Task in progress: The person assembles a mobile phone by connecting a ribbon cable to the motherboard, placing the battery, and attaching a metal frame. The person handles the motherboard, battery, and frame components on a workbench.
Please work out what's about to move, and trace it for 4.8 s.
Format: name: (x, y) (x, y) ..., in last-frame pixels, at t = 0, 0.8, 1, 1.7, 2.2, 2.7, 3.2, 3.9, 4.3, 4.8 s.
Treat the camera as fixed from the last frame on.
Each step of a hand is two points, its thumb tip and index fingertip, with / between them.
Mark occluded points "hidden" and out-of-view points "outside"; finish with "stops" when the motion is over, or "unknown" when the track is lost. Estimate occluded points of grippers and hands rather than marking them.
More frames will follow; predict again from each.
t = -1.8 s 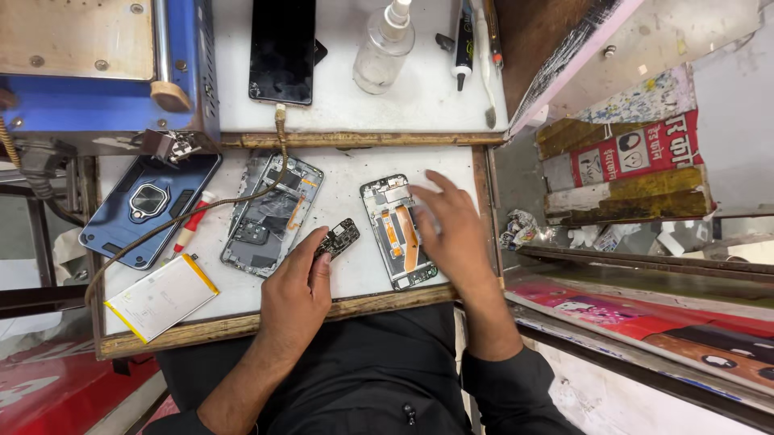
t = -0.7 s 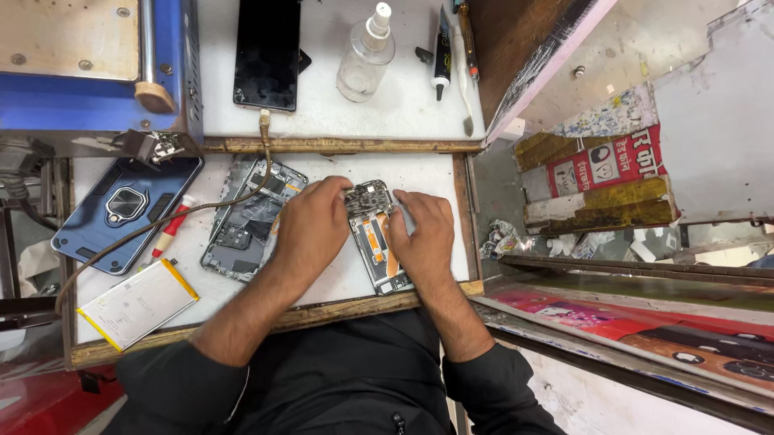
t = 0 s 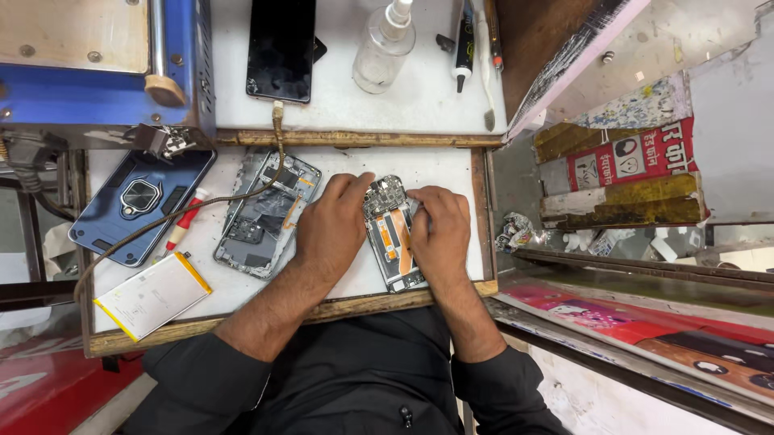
small black motherboard: (383, 196) (380, 197) (384, 195) (411, 193) (370, 186) (377, 186) (372, 180) (372, 165) stops
open phone chassis with orange ribbon cables: (394, 236) (394, 236) (394, 236) (408, 226) (366, 215) (373, 214) (370, 210) (368, 199) stops
left hand: (360, 199)/(370, 172) (362, 220)/(367, 166) (366, 217)/(369, 170) (385, 214)/(374, 168) (352, 199)/(357, 176) (357, 201)/(355, 162) (364, 188)/(353, 178) (356, 187)/(356, 153) (363, 200)/(353, 145) (363, 184)/(365, 158)
right hand: (426, 209)/(411, 194) (418, 193)/(400, 177) (416, 187)/(399, 172) (435, 195)/(437, 165) (403, 189)/(400, 163) (394, 193)/(388, 183) (402, 188)/(389, 178) (388, 176)/(383, 166) (396, 172)/(389, 161) (395, 178)/(388, 167)

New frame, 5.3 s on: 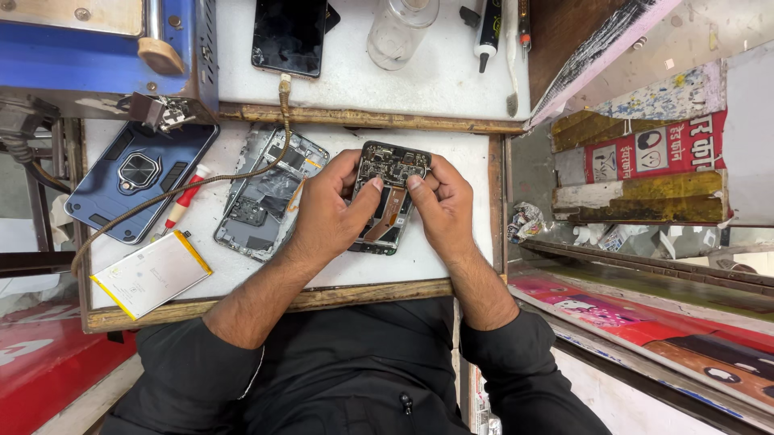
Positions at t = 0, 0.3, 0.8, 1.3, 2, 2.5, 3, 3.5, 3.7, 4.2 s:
open phone chassis with orange ribbon cables: (386, 198) (385, 198) (382, 197) (374, 204) (389, 224) (381, 211) (382, 211) (392, 210) (389, 212) (381, 220)
left hand: (377, 182)/(381, 166) (391, 186)/(379, 156) (392, 182)/(370, 147) (382, 191)/(364, 152) (410, 189)/(425, 168) (405, 166)/(408, 148) (404, 161)/(404, 142) (412, 173)/(417, 161) (407, 172)/(407, 158) (388, 165)/(392, 159)
right hand: (412, 178)/(407, 163) (412, 178)/(406, 159) (419, 189)/(406, 145) (405, 200)/(399, 148) (414, 204)/(404, 162) (410, 178)/(401, 152) (409, 181)/(404, 153) (421, 180)/(409, 155) (425, 180)/(405, 153) (395, 197)/(389, 164)

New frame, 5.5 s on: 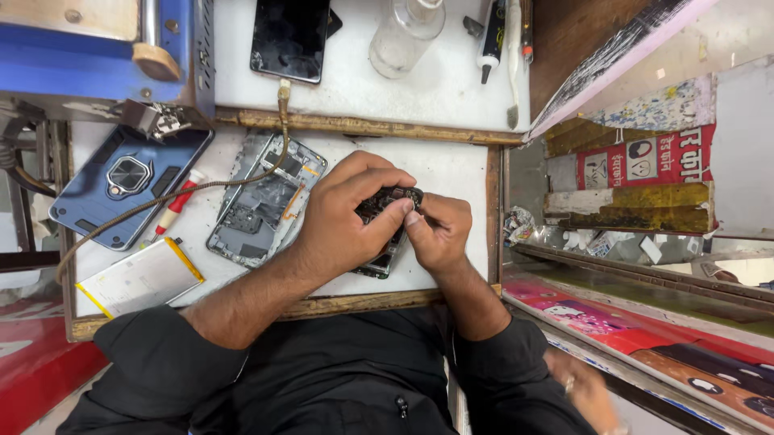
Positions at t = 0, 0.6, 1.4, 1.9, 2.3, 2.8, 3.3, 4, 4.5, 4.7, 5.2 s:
small black motherboard: (389, 199) (392, 207) hidden hidden hidden (394, 205) (391, 193) (437, 239) (427, 229) stops
open phone chassis with orange ribbon cables: (386, 232) (388, 232) (394, 233) (404, 232) (407, 233) (378, 247) (369, 238) (399, 247) (387, 233) stops
left hand: (406, 205)/(407, 182) (408, 206)/(412, 185) (399, 213)/(407, 194) (400, 213)/(406, 196) (403, 213)/(410, 194) (396, 232)/(409, 185) (367, 360)/(353, 313) (363, 294)/(394, 269) (386, 280)/(392, 254) (412, 275)/(416, 261) (418, 269)/(429, 256)
right hand: (408, 210)/(400, 202) (411, 209)/(405, 203) (409, 212)/(403, 210) (410, 214)/(402, 204) (413, 211)/(406, 213) (438, 214)/(399, 212) (436, 222)/(412, 209) (453, 266)/(467, 237) (441, 263)/(442, 250) (441, 261)/(442, 249) (446, 263)/(449, 251)

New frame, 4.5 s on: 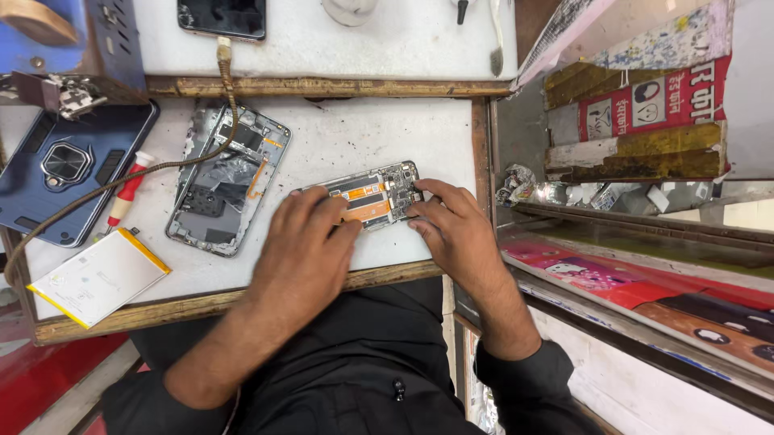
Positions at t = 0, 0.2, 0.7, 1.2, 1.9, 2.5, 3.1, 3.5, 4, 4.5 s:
left hand: (351, 249)/(355, 221) (380, 242)/(382, 227) (388, 235)/(397, 220) (394, 230)/(395, 220) (390, 231)/(393, 222) (388, 234)/(395, 221) (392, 238)/(393, 219) (377, 249)/(380, 231) (377, 250)/(394, 227) (379, 243)/(398, 221)
right hand: (414, 227)/(413, 212) (413, 225)/(413, 211) (420, 226)/(421, 212) (426, 226)/(426, 211) (424, 222)/(425, 210) (426, 221)/(428, 212) (427, 223)/(430, 205) (422, 230)/(422, 218) (422, 225)/(423, 208) (423, 219)/(421, 205)

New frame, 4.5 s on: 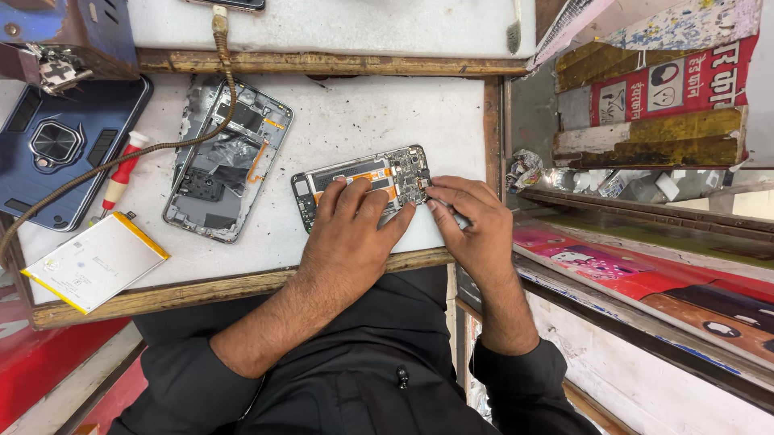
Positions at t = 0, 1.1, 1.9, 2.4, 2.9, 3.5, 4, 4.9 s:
small black motherboard: (410, 174) (406, 170) (408, 180) (408, 180) (408, 180) (408, 180) (408, 180) (387, 210)
open phone chassis with orange ribbon cables: (362, 187) (359, 184) (359, 187) (359, 187) (359, 187) (359, 187) (359, 187) (336, 209)
left hand: (386, 228)/(407, 205) (303, 238)/(289, 202) (286, 238)/(282, 214) (303, 243)/(298, 215) (346, 229)/(338, 218) (345, 215)/(334, 210) (344, 235)/(337, 229) (291, 260)/(300, 242)
right hand: (432, 203)/(431, 189) (430, 210)/(408, 197) (419, 214)/(411, 202) (414, 217)/(409, 203) (413, 219)/(410, 207) (416, 221)/(414, 210) (435, 224)/(429, 211) (424, 216)/(413, 199)

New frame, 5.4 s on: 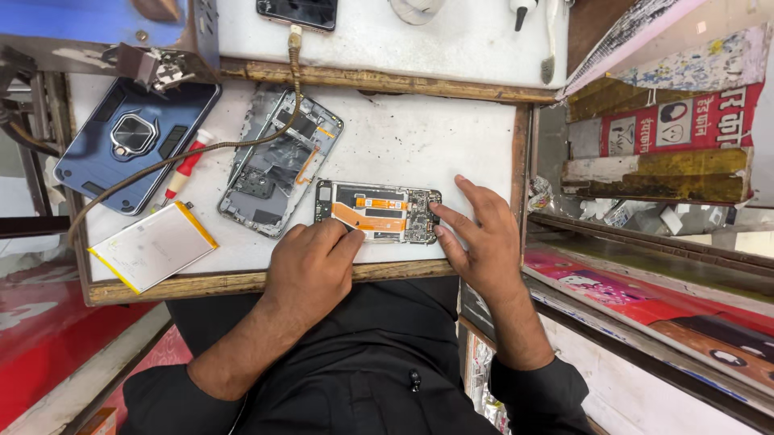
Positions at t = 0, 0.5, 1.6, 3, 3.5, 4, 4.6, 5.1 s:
small black motherboard: (423, 216) (424, 197) stops
white battery with yellow edges: (152, 247) (152, 247) (182, 261) (365, 301) (354, 271) (351, 271) (320, 273) (377, 217)
left hand: (346, 253)/(357, 234) (320, 240)/(317, 223) (209, 315)/(177, 261) (368, 362)/(384, 351) (319, 310)/(340, 268) (315, 308)/(332, 266) (352, 334)/(309, 247) (394, 279)/(403, 235)
right hand: (438, 231)/(438, 204) (457, 226)/(462, 200) outside (406, 297)/(396, 288) (392, 289)/(376, 264) (384, 294)/(369, 262) (395, 317)/(376, 311) (437, 261)/(434, 237)

